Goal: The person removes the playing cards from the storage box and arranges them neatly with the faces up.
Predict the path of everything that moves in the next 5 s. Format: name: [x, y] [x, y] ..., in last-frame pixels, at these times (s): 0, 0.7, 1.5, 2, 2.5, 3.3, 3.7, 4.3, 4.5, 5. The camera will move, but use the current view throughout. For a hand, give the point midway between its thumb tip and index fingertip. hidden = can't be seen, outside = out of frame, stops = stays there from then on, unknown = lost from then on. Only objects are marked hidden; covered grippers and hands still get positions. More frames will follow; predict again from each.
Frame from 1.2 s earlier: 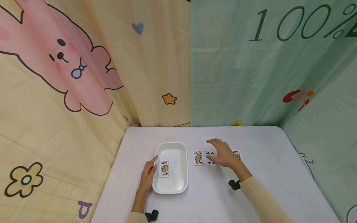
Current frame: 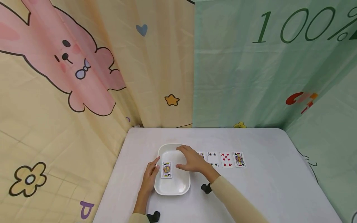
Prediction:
jack of spades playing card: [167, 170] [167, 170] [167, 170] [167, 169] [170, 165] [184, 157] [199, 153] [223, 150] [232, 151] [251, 157]
right hand: [175, 158] [166, 165] [166, 171] [165, 169] [170, 166] [184, 159] [199, 154] [224, 152] [233, 153] [252, 160]

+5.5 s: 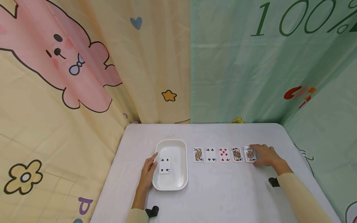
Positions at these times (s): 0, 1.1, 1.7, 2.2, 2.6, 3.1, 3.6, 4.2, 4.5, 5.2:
right hand: [252, 156] [247, 151] [214, 146] [183, 153] [173, 157] [166, 161] [162, 165] stops

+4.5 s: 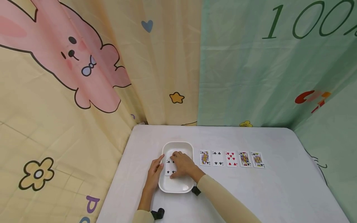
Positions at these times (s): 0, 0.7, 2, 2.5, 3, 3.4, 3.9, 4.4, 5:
four of spades playing card: [171, 167] [172, 166] [210, 149] [229, 149] [251, 153] [268, 157] [272, 159] stops
right hand: [169, 168] [170, 166] [208, 150] [229, 151] [251, 156] [269, 160] [273, 160] [273, 160] [266, 150]

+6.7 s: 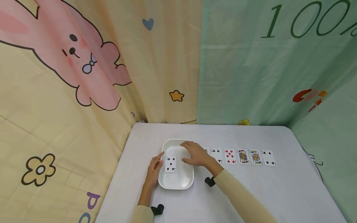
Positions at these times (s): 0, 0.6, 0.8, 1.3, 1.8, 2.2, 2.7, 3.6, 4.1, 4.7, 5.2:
five of spades playing card: [171, 164] [171, 164] [171, 164] [171, 164] [171, 164] [171, 164] [179, 161] [181, 168] stops
right hand: [180, 153] [171, 160] [168, 163] [166, 167] [166, 165] [167, 164] [175, 163] [186, 160] [178, 170] stops

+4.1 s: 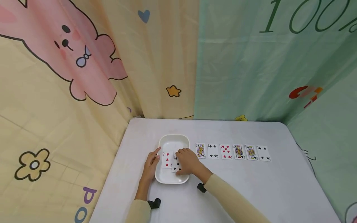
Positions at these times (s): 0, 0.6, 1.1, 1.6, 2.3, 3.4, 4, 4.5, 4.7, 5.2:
five of spades playing card: [177, 164] [177, 164] [177, 165] [176, 166] [191, 160] [201, 168] [199, 172] stops
right hand: [175, 165] [175, 167] [175, 167] [174, 167] [188, 159] [199, 172] [198, 166] [189, 153] [182, 153] [168, 157]

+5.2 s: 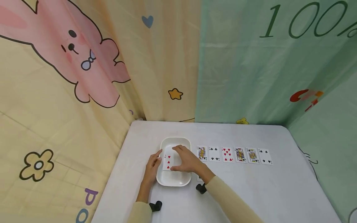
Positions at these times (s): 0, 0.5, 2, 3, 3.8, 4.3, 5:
three of hearts playing card: [168, 162] [168, 162] [168, 163] [175, 157] [193, 156] [211, 161] [218, 171]
right hand: [170, 159] [168, 163] [168, 164] [175, 158] [193, 157] [212, 163] [219, 172]

